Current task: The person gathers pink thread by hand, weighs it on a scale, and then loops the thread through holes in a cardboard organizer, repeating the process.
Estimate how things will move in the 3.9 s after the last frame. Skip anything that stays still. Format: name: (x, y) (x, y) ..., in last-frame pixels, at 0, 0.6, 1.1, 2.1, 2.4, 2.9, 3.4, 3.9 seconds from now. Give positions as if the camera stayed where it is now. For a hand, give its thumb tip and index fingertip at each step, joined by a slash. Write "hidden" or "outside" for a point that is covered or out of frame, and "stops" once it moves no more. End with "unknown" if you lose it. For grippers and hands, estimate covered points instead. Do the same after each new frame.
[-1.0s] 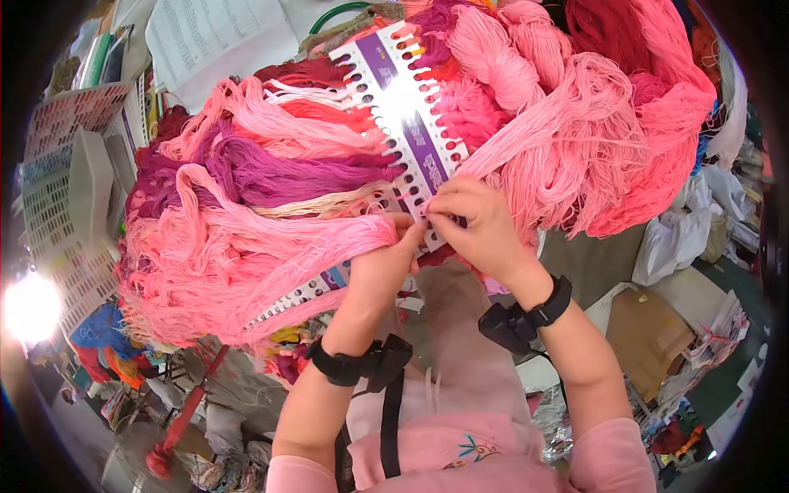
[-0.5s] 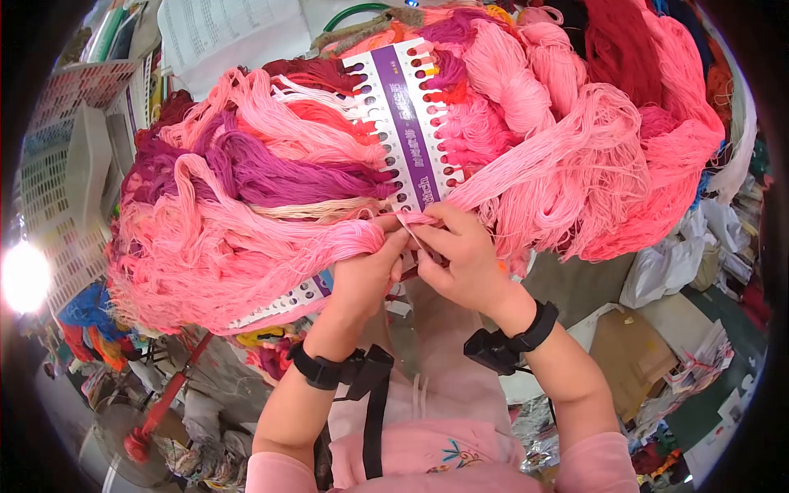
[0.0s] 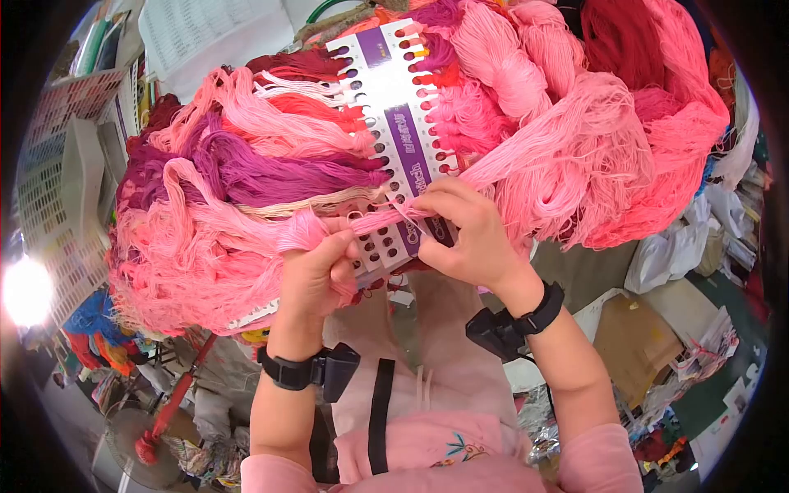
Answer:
thick hank of pink thread: (290, 234) (336, 246) (328, 229) (342, 230) (247, 323) (211, 434) (262, 462) (265, 475)
long bunch of pink thread strands: (481, 173) (485, 173) (453, 172) (411, 215) (318, 260) (218, 278) hidden hidden
left hand: (361, 228)/(367, 228) (403, 233)/(408, 215) (375, 223)/(386, 220) (381, 230)/(385, 239) (216, 307)/(226, 301) (235, 455)/(242, 444) (293, 475)/(295, 468) (257, 476)/(262, 474)
right hand: (431, 237)/(424, 206) (440, 218)/(431, 189) (418, 230)/(405, 207) (427, 219)/(413, 199) (404, 232)/(385, 206) (368, 276)/(334, 241) (311, 487)/(304, 481) (287, 483)/(284, 483)

